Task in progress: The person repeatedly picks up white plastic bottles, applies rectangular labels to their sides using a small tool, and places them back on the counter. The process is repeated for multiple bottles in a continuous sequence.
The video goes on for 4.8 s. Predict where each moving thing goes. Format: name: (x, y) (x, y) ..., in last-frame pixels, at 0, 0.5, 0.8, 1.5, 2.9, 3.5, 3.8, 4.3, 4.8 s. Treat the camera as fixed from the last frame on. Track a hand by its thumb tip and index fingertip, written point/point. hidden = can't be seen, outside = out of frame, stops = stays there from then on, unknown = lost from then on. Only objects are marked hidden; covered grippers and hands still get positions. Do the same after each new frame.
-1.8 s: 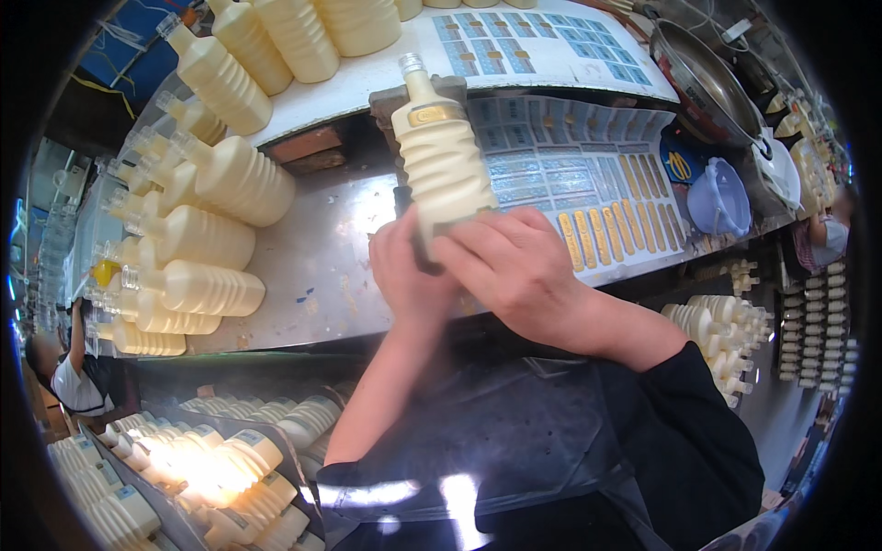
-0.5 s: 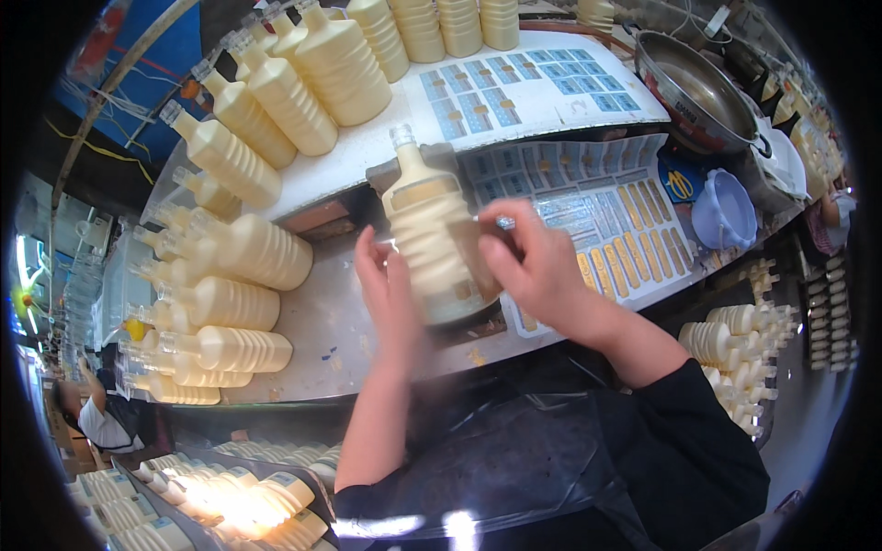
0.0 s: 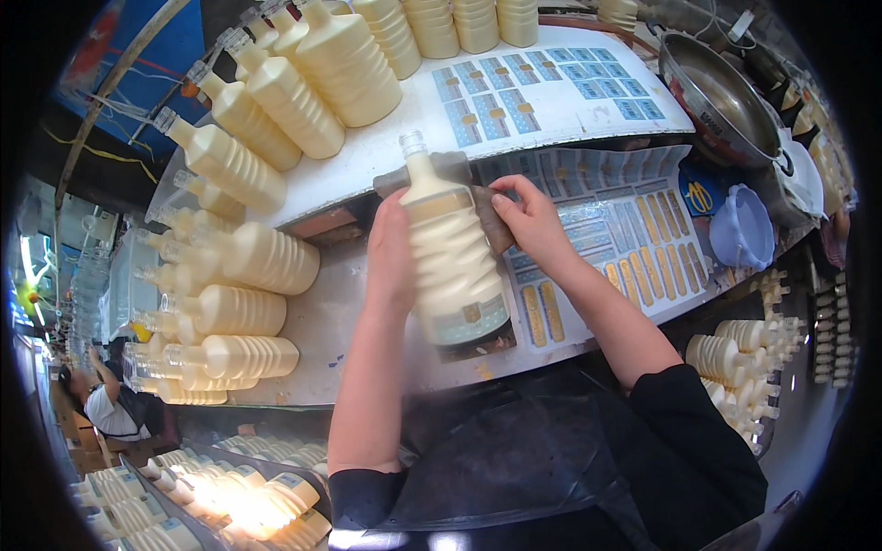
cream ribbed plastic bottle: (451, 255) (442, 313) (404, 398) outside outside hidden hidden hidden hidden
cream ribbed plastic bottle: (269, 258) (269, 258) (269, 258) (269, 258) (269, 258) (269, 258) (272, 256) (348, 280) (454, 264)
brown flat scraper: (492, 220) (521, 216) (510, 177) (365, 230) (399, 197) (461, 227) (562, 237) (527, 315) (530, 320)
left hand: (395, 202)/(412, 190) (432, 305)/(404, 267) (453, 476)/(458, 474) unknown
right hand: (495, 197)/(491, 188) (528, 188)/(515, 166) (521, 143)/(499, 123) (347, 203)/(336, 198) (388, 177)/(381, 173) (472, 212)/(438, 192) (571, 220)/(544, 202) (474, 274)/(463, 237) (472, 283)/(470, 253)

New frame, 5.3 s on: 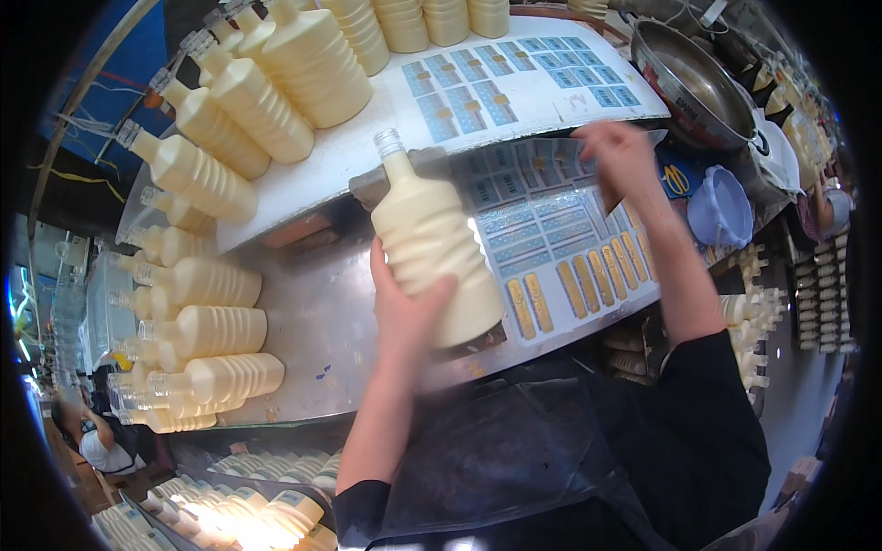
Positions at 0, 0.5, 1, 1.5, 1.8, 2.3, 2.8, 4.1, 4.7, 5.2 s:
cream ribbed plastic bottle: (433, 252) (415, 273) (416, 267) (427, 259) (435, 256) (435, 255) (430, 251) (439, 244) (432, 249) (425, 251)
brown flat scraper: (608, 190) (625, 167) (643, 142) (661, 114) (592, 160) (610, 254) hidden hidden hidden (565, 343)
left hand: (448, 277)/(382, 235) (424, 306)/(371, 261) (423, 298)/(374, 258) (432, 292)/(380, 254) (440, 291)/(385, 250) (444, 289)/(385, 250) (435, 282)/(383, 245) (443, 279)/(388, 242) (438, 284)/(383, 246) (452, 322)/(411, 283)
right hand: (582, 132)/(578, 136) (690, 88)/(700, 84) (687, 96)/(695, 107) (597, 75)/(596, 81) (543, 111)/(540, 109) (574, 208)/(570, 203) (568, 310)/(560, 305) (560, 349)/(554, 322) (562, 306)/(561, 288) (528, 306)/(516, 290)

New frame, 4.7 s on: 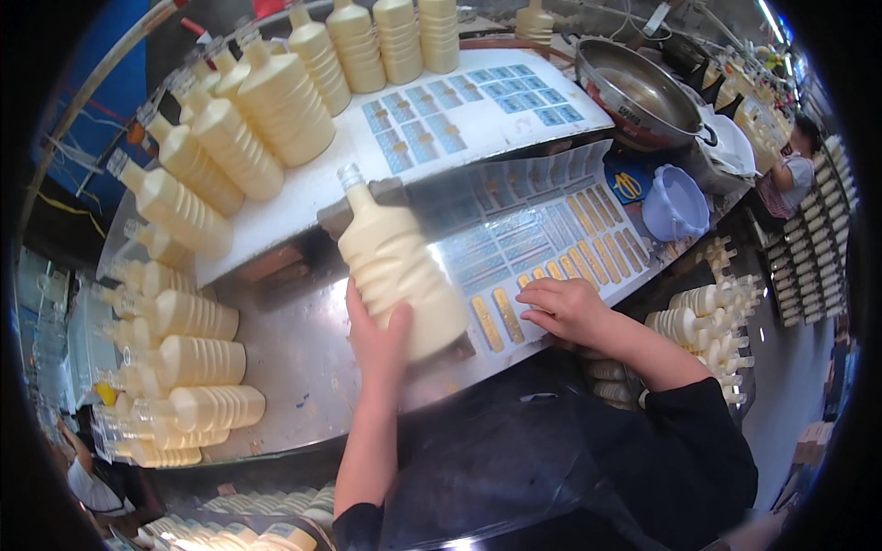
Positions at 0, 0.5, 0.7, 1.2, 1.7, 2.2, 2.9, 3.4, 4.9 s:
brown flat scraper: hidden (533, 350) (521, 356) (552, 331) (569, 321) (565, 322) (548, 239) hidden hidden
gold label strip: (507, 315) (507, 315) (507, 315) (507, 315) (507, 315) (507, 315) (507, 315) (507, 315) (525, 329)
left hand: (405, 305)/(351, 274) (422, 343)/(380, 308) (414, 345)/(368, 315) (440, 339)/(395, 290) (421, 314)/(346, 270) (427, 316)/(353, 269) (414, 328)/(346, 281) (415, 330)/(347, 281) (441, 343)/(409, 315)
right hand: (527, 316)/(524, 299) (492, 318)/(479, 304) (477, 325)/(464, 314) (516, 289)/(512, 288) (543, 277)/(540, 276) (539, 279)/(534, 277) (527, 199)/(525, 188) (507, 187)/(516, 181) (533, 355)/(530, 345)

